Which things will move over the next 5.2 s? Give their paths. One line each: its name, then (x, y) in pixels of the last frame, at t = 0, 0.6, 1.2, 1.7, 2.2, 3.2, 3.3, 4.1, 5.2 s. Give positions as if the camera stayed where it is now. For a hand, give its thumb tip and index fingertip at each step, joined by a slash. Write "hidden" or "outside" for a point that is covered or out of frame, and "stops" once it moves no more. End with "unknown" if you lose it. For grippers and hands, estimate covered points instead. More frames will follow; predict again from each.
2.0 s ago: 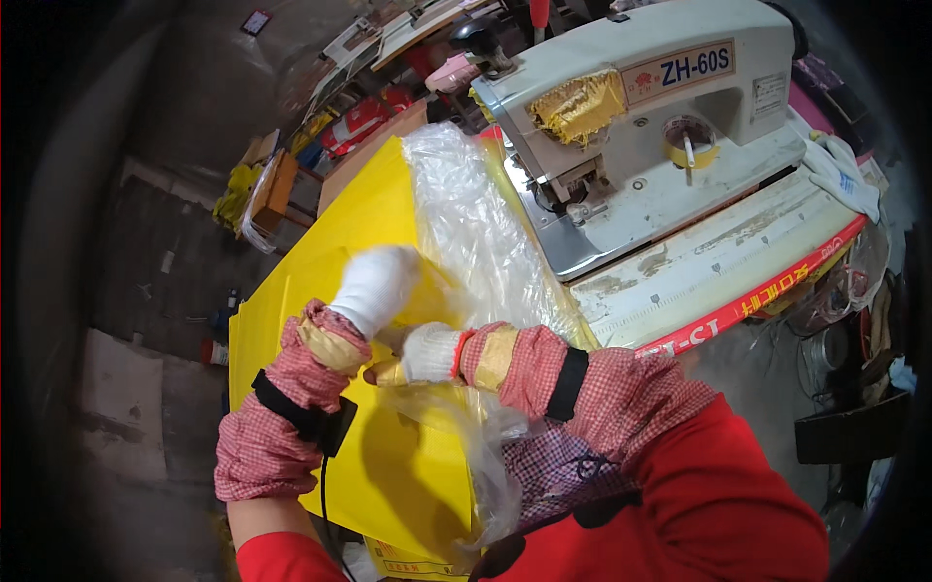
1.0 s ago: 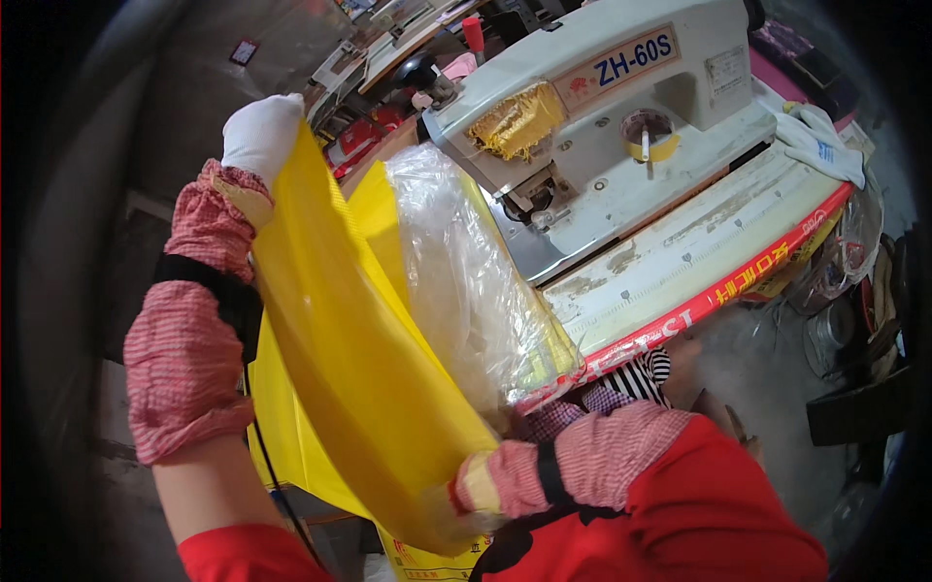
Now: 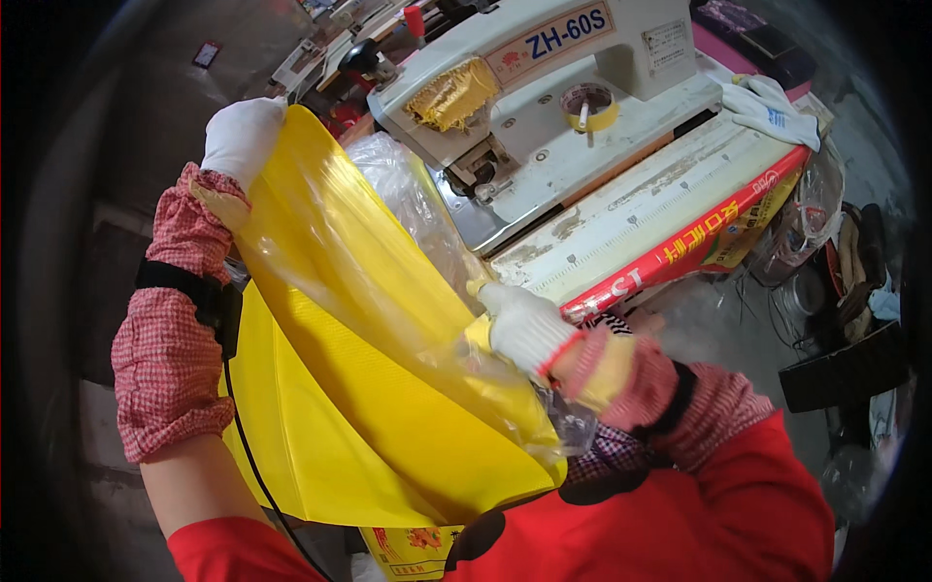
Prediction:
yellow woven feed bag with clear liner: (379, 342) (454, 342) (473, 353) (421, 284) (408, 253) (408, 303) (406, 309) (392, 209) (355, 199)
left hand: (278, 114)/(271, 119) (400, 169)/(400, 160) (446, 217)/(449, 211) (376, 107)/(375, 88) (538, 283)/(544, 248) (550, 514)/(536, 497) (546, 517)/(532, 500) (392, 329)/(377, 297) (509, 349)/(504, 330)
right hand: (460, 333)/(459, 298) (529, 389)/(517, 374) (604, 413)/(607, 369) (493, 241)/(490, 235) (483, 214)/(479, 211) (487, 361)/(477, 335) (490, 313)/(483, 289) (466, 266)/(467, 254) (459, 280)/(459, 270)

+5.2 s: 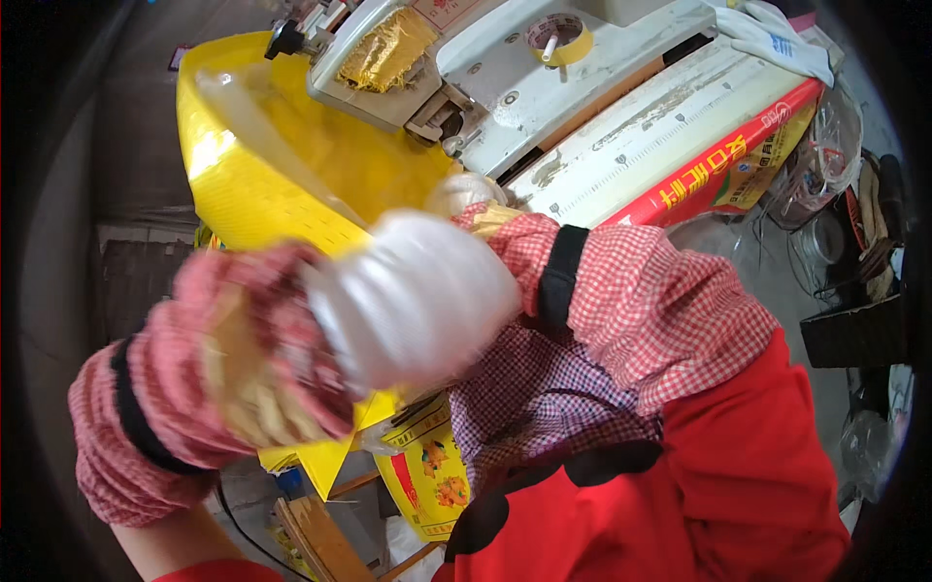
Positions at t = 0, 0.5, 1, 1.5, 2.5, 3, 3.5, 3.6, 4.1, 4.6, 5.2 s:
yellow woven feed bag with clear liner: (306, 182) (350, 287) (310, 207) (260, 222) (186, 367) (277, 349) (292, 418) (301, 389) (343, 516) (452, 506) (448, 484)
left hand: (471, 325)/(464, 303) (464, 507)/(446, 490) (473, 258)/(466, 253) (338, 315)/(340, 313) (222, 387)/(240, 373) (271, 387)/(277, 380) (365, 434)/(356, 417) (353, 435)/(348, 422) outside (568, 548)/(574, 543) (567, 527)/(574, 528)
right hand: (438, 243)/(439, 231) (477, 270)/(483, 254) (443, 202)/(440, 188) (444, 252)/(432, 199) (270, 362)/(290, 353) (325, 435)/(357, 415) (371, 211)/(383, 242) (367, 139)/(379, 186) (365, 447)/(373, 452) (451, 397)/(455, 386) (469, 390)/(474, 377)

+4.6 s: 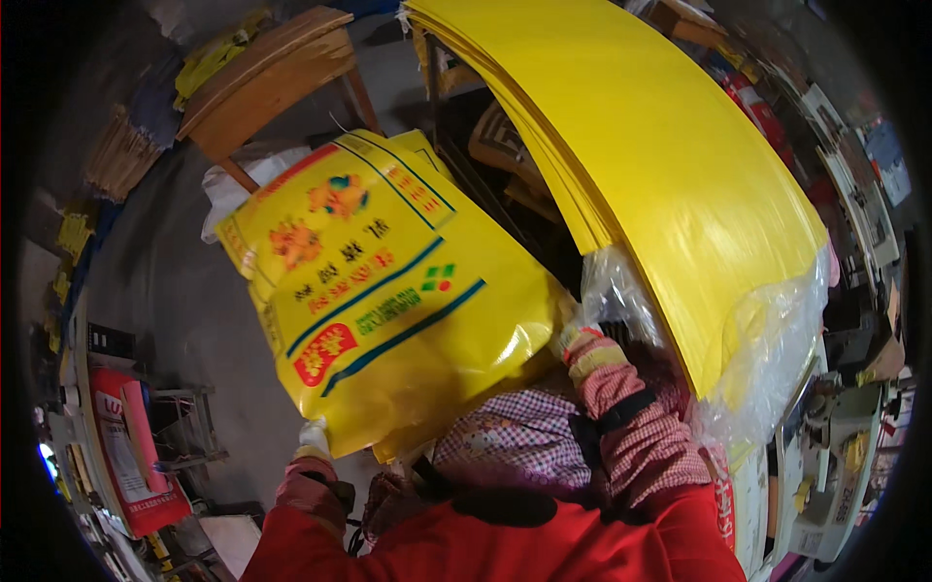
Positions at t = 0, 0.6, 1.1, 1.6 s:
yellow woven feed bag with clear liner: (386, 291) (414, 280) (423, 284) (675, 372)
left hand: (320, 411)/(323, 412) (346, 404)/(342, 407) (359, 425)/(353, 421) (517, 248)/(516, 222)
right hand: (544, 298)/(548, 294) (552, 321)/(556, 317) (556, 329)/(561, 322) (705, 437)/(702, 381)

